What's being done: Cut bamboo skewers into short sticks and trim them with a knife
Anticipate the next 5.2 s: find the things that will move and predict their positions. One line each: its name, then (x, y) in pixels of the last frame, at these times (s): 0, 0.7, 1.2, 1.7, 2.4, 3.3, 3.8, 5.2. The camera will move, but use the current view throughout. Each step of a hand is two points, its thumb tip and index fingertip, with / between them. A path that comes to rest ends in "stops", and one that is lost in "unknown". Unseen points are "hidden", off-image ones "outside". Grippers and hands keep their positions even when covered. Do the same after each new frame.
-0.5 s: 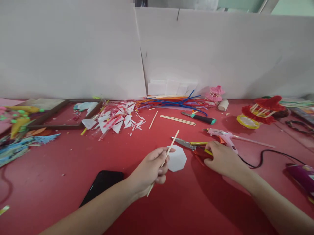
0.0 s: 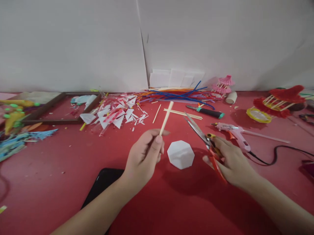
bamboo skewer: (161, 133) (169, 140) (170, 142) (172, 142) (172, 144) (172, 144) (172, 144) (193, 119)
scissors with red and yellow handles: (210, 145) (203, 158) (205, 162) (206, 162) (204, 164) (205, 165) (205, 166) (219, 142)
left hand: (161, 137)/(168, 135) (166, 143)/(171, 138) (167, 144)/(169, 145) (170, 146)/(169, 147) (171, 146)/(170, 147) (172, 147)/(170, 148) (171, 145)/(171, 148) (165, 142)/(165, 138)
right hand: (205, 155)/(213, 154) (200, 169)/(213, 169) (202, 174)/(214, 171) (203, 175)/(215, 172) (200, 181)/(212, 175) (201, 178)/(213, 176) (200, 182)/(212, 177) (209, 149)/(222, 157)

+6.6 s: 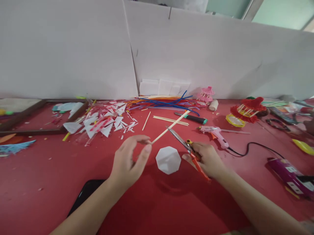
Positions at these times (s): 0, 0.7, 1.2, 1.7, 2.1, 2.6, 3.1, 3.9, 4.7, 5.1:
bamboo skewer: (170, 128) (172, 147) (177, 155) (176, 156) (179, 158) (179, 160) (178, 164) (181, 165) (183, 166) (184, 166)
scissors with red and yellow handles: (191, 151) (195, 158) (193, 164) (194, 166) (195, 165) (196, 167) (196, 167) (194, 172) stops
left hand: (147, 147)/(148, 143) (168, 155)/(169, 158) (169, 160)/(175, 159) (169, 160)/(176, 160) (171, 163)/(180, 163) (171, 165)/(178, 164) (173, 169)/(178, 169) (172, 170)/(180, 170) (175, 170)/(182, 173) (176, 170)/(182, 174)
right hand: (184, 156)/(199, 159) (196, 162)/(200, 162) (190, 168)/(195, 166) (197, 172)/(199, 170) (194, 170)/(198, 168) (199, 172)/(199, 170) (198, 172)/(197, 169) (196, 177)/(193, 170) (194, 176)/(193, 170) (195, 178)/(192, 170)

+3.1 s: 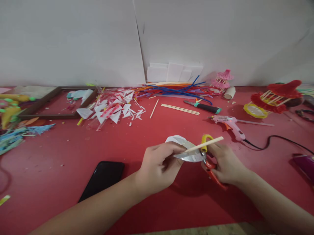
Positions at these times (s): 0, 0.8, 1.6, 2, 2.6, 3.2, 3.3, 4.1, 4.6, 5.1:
bamboo skewer: (186, 151) (190, 153) (192, 154) (193, 155) (187, 145) (189, 151) (189, 151) (190, 150) (188, 150) (187, 147)
left hand: (181, 157)/(187, 157) (180, 157)/(189, 158) (183, 158)/(191, 161) (183, 158)/(191, 162) (180, 152)/(186, 149) (177, 156)/(189, 155) stops
right hand: (206, 161)/(206, 158) (204, 166)/(201, 159) (201, 165)/(202, 159) (203, 167)/(201, 159) (201, 165)/(202, 158) (199, 165)/(196, 155) (200, 166)/(198, 156) (203, 163)/(201, 156) (203, 166)/(203, 160) (198, 163)/(199, 155)

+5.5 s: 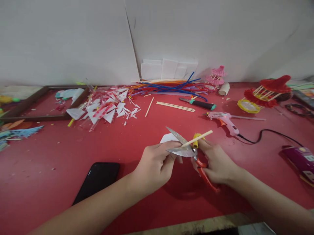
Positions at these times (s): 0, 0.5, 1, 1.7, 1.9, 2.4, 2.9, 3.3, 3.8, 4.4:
bamboo skewer: (183, 146) (183, 146) (182, 145) (181, 141) (182, 141) (181, 143) (182, 146) (184, 159) (180, 142) (181, 146)
scissors with red and yellow handles: (195, 155) (195, 153) (195, 153) (194, 149) (194, 149) (195, 150) (196, 152) (200, 162) (194, 153) (197, 155)
left hand: (174, 152)/(183, 159) (171, 152)/(182, 162) (174, 150)/(181, 159) (176, 147)/(180, 149) (177, 147)/(181, 150) (177, 147)/(180, 150) (172, 153)/(183, 158) (184, 157)/(181, 176) (173, 149)/(185, 153) (182, 151)/(177, 163)
right hand: (196, 162)/(196, 155) (196, 159)/(196, 152) (197, 160)/(199, 154) (190, 157)/(197, 151) (193, 157)/(198, 152) (194, 157)/(198, 151) (198, 158)/(200, 154) (202, 159)/(204, 157) (196, 162)/(201, 157) (201, 160)/(205, 157)

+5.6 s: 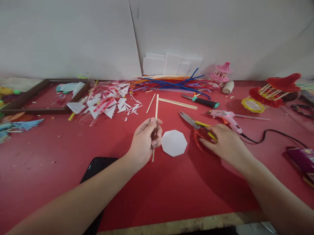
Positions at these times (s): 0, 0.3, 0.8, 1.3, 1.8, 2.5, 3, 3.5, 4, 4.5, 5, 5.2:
bamboo skewer: (156, 128) (156, 128) (157, 130) (162, 134) (170, 142) (167, 139) (162, 135) (173, 137) (178, 139) (179, 142) stops
left hand: (156, 119)/(160, 124) (158, 119)/(161, 126) (157, 121)/(162, 127) (164, 123)/(167, 129) (173, 131)/(175, 136) (172, 128)/(172, 134) (169, 126)/(168, 131) (177, 140)/(174, 140) (175, 144)/(174, 145) (173, 146)/(173, 148) stops
right hand: (202, 138)/(206, 133) (229, 129)/(228, 128) (236, 130)/(237, 131) (234, 126)/(232, 124) (217, 125)/(217, 123) (196, 89)/(196, 84) (194, 101)/(189, 98) (188, 138)/(179, 132) (187, 144)/(180, 142) (186, 146)/(179, 145) (187, 147)/(179, 144) (189, 147)/(180, 143)

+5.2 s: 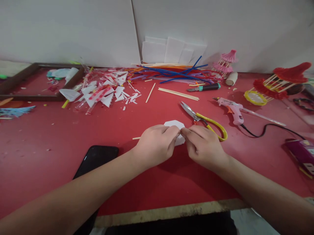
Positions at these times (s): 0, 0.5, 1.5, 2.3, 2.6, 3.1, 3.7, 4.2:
bamboo skewer: (179, 132) (180, 129) (180, 139) (182, 132) (171, 132) (172, 128) (172, 126) (169, 131)
short bamboo stick: hidden hidden hidden hidden (192, 130) (197, 125) (198, 123) (194, 119)
left hand: (175, 135)/(174, 138) (177, 132)/(176, 134) (176, 137)/(175, 141) (179, 134)/(181, 134) (179, 132)/(182, 133) (176, 128)/(180, 126) (176, 128)/(181, 123) (178, 128)/(181, 125)
right hand: (189, 137)/(180, 133) (188, 133)/(181, 128) (194, 139)/(184, 141) (189, 135)/(184, 136) (193, 131)/(184, 136) (197, 122)/(192, 123) (197, 122)/(196, 116) (191, 120)/(192, 118)

